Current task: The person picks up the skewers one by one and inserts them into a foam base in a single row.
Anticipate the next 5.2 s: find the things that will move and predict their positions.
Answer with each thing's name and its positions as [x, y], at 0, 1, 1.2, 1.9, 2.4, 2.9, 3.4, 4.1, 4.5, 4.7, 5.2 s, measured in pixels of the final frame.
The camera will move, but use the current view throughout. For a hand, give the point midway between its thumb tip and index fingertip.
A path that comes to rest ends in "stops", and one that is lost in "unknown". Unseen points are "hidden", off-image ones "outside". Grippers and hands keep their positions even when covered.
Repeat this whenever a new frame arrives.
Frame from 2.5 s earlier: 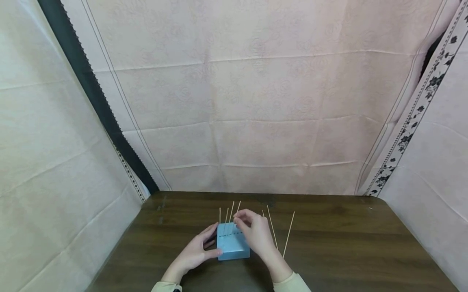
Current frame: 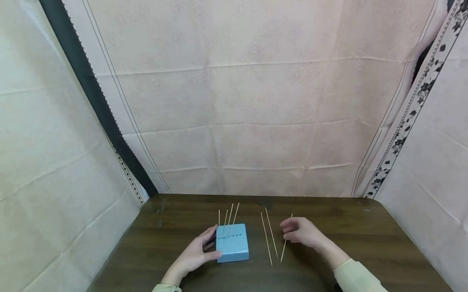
thin wooden skewer: [286, 238] [287, 239] [289, 240] [297, 243] [298, 241] [299, 237] [294, 221] [255, 211] [247, 213] stops
right hand: [281, 232] [286, 233] [288, 233] [295, 238] [296, 238] [296, 233] [288, 218] [252, 208] [242, 212] [241, 213] [239, 215]

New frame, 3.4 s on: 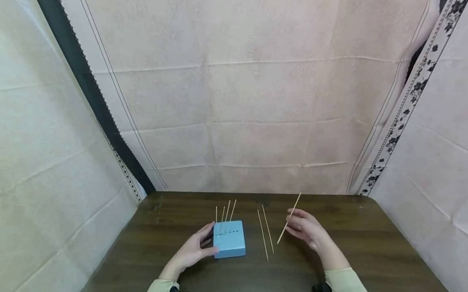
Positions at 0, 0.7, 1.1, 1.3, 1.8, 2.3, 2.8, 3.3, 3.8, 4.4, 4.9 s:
thin wooden skewer: [290, 217] [252, 208] [244, 210] [243, 211] [241, 212] [238, 213] [235, 216] stops
right hand: [284, 215] [249, 205] [239, 209] [237, 210] [236, 212] [234, 214] [231, 218] stops

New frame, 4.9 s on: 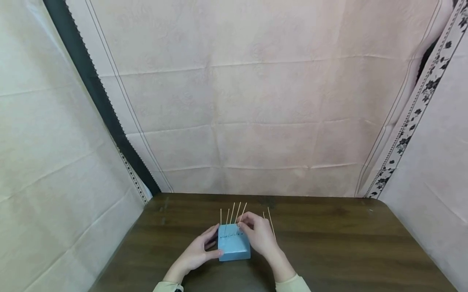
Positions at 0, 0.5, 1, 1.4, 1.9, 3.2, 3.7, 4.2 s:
thin wooden skewer: [273, 230] [273, 230] [273, 231] [275, 232] [284, 238] [288, 222] [272, 215] [261, 213]
right hand: [236, 223] [257, 218] [270, 227] [272, 229] [281, 234] [282, 215] [269, 207] [258, 207]

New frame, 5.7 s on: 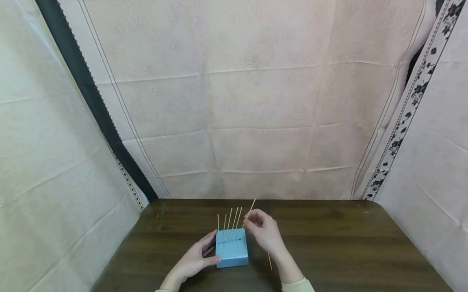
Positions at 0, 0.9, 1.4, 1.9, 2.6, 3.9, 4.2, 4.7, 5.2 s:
thin wooden skewer: [269, 259] [269, 259] [269, 259] [269, 259] [269, 259] [266, 242] stops
right hand: [243, 220] [238, 228] [238, 228] [247, 229] [266, 230] [264, 237] stops

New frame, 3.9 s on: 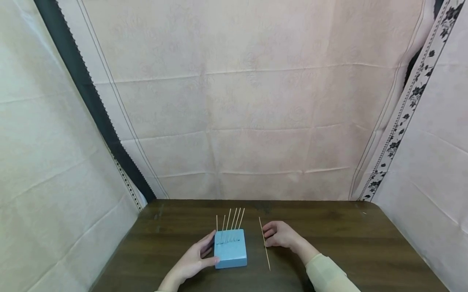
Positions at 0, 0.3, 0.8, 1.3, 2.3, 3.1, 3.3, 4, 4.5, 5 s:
thin wooden skewer: [265, 243] [265, 243] [265, 243] [266, 244] [268, 245] [270, 243] [269, 241] [267, 234] [263, 228] [265, 223]
right hand: [263, 237] [262, 238] [262, 239] [263, 240] [265, 240] [265, 238] [265, 236] [263, 227] [260, 218] [264, 213]

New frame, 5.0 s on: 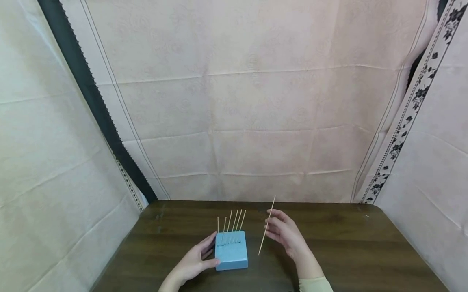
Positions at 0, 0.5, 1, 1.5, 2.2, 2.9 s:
thin wooden skewer: [267, 225] [264, 222] [257, 219] [252, 220] [246, 224] [245, 225]
right hand: [266, 215] [265, 214] [257, 215] [249, 219] [243, 224] [242, 227]

